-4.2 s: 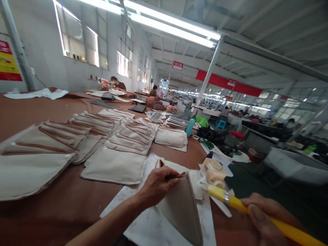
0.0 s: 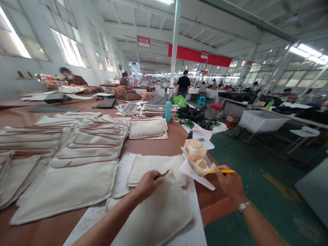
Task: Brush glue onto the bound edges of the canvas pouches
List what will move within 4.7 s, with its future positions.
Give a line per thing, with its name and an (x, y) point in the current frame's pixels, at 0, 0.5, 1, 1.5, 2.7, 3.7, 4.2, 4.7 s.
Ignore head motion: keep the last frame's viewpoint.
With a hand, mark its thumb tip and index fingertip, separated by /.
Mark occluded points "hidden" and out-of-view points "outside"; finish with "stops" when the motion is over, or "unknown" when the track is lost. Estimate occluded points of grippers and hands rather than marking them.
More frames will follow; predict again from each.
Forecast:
yellow glue brush: hidden (234, 183) (241, 220) (231, 226) (216, 244) (250, 184) (211, 160) (218, 167)
canvas pouch with brown trim: (154, 213) (160, 224) (163, 231) (159, 236) (116, 201) (60, 199) stops
canvas pouch with brown trim: (155, 167) (155, 167) (155, 167) (155, 167) (155, 167) (155, 167) (160, 169) (159, 175)
left hand: (163, 178)/(162, 183) (166, 196)/(168, 199) (166, 220)/(170, 225) (165, 230)/(164, 240) outside (170, 157)/(168, 154) (171, 157)/(169, 156) (167, 163)/(164, 164)

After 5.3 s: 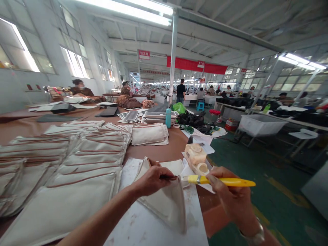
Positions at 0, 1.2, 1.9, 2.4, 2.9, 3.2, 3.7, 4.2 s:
yellow glue brush: (218, 181) (228, 227) (232, 234) (217, 186) (212, 171) (211, 166) (214, 168) (223, 175)
canvas pouch with brown trim: (163, 200) (121, 217) (123, 223) (165, 188) (151, 220) (151, 220) (156, 216) (158, 220)
left hand: (170, 184)/(175, 180) (168, 222)/(171, 229) (165, 229)/(171, 232) (172, 173)/(173, 155) (117, 187)/(126, 176) (140, 182)/(141, 184) (166, 179)/(163, 182) (171, 185)/(173, 187)
right hand: (209, 177)/(209, 183) (218, 221)/(218, 228) (213, 229)/(213, 236) unknown

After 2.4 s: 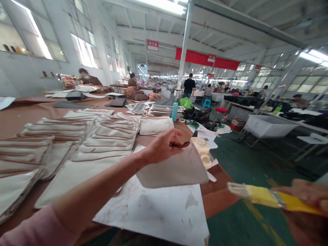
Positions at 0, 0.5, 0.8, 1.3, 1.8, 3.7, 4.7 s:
yellow glue brush: (219, 168) (215, 160) (213, 157) (216, 159) (225, 161) hidden hidden
canvas pouch with brown trim: (173, 167) (159, 193) (159, 193) (161, 194) (165, 194) (154, 187) (103, 199)
left hand: (182, 153)/(183, 140) (132, 164)/(138, 157) (149, 164)/(150, 166) (171, 164)/(168, 167) (178, 167)/(179, 169) (181, 189)/(179, 190) (115, 161)/(108, 162)

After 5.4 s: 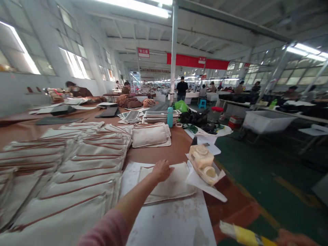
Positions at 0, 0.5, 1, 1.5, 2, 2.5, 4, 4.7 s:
yellow glue brush: hidden (229, 172) (225, 176) (289, 221) outside hidden outside outside
canvas pouch with brown trim: (167, 183) (170, 179) (170, 189) (169, 238) outside (131, 205) outside outside
left hand: (172, 169)/(169, 166) (180, 163)/(177, 163) (178, 168)/(174, 173) (185, 199)/(186, 202) (185, 221)/(186, 226) outside (159, 177)/(149, 183) (204, 221)/(204, 227)

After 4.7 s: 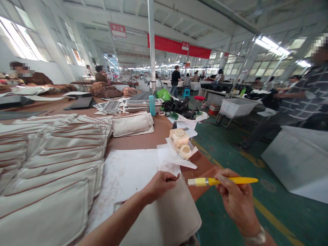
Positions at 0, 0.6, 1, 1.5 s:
yellow glue brush: (223, 181) (220, 175) (217, 186) (255, 178)
canvas pouch with brown trim: (164, 219) (162, 238) (159, 242) (144, 201)
left hand: (175, 184)/(175, 188) (175, 207)/(179, 207) (174, 210)/(177, 210) (166, 217)/(166, 216)
right hand: (221, 176)/(219, 179) (211, 170)/(213, 179) (204, 177)/(206, 187) (247, 170)/(245, 173)

